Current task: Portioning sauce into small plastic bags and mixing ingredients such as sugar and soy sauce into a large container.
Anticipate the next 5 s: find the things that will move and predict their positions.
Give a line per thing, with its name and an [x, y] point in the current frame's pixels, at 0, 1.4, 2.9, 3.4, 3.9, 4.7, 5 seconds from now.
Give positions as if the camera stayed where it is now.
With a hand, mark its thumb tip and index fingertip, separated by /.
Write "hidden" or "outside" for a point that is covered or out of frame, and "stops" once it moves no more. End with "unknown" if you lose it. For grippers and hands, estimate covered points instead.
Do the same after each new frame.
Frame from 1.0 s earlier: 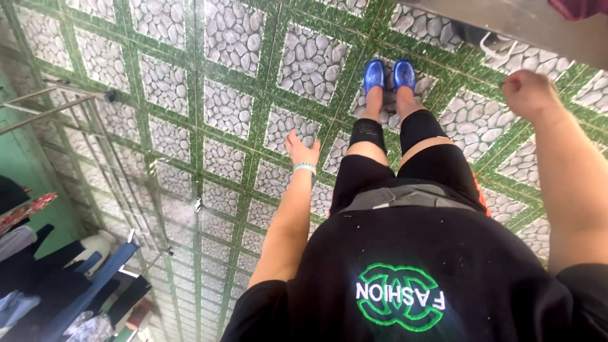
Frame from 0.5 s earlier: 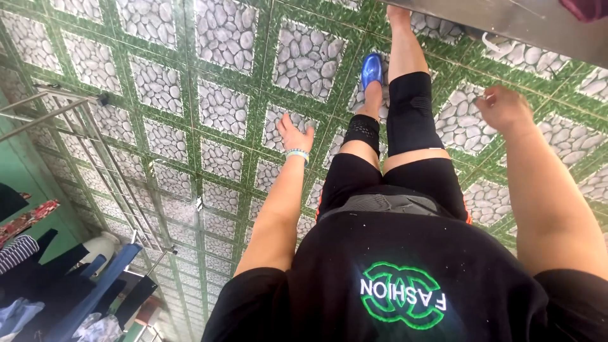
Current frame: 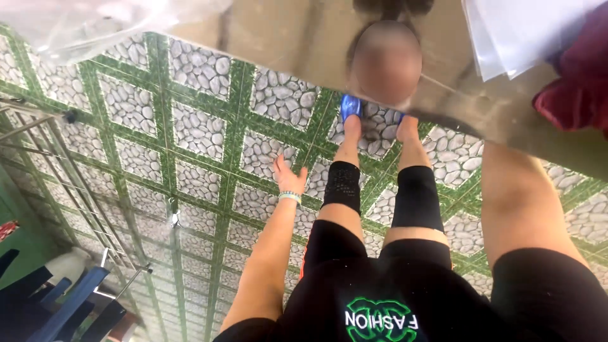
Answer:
left hand: [304, 168]/[280, 152] [337, 138]/[322, 121] [239, 165]/[274, 147] outside unknown
right hand: [478, 90]/[498, 71] [598, 191]/outside outside unknown

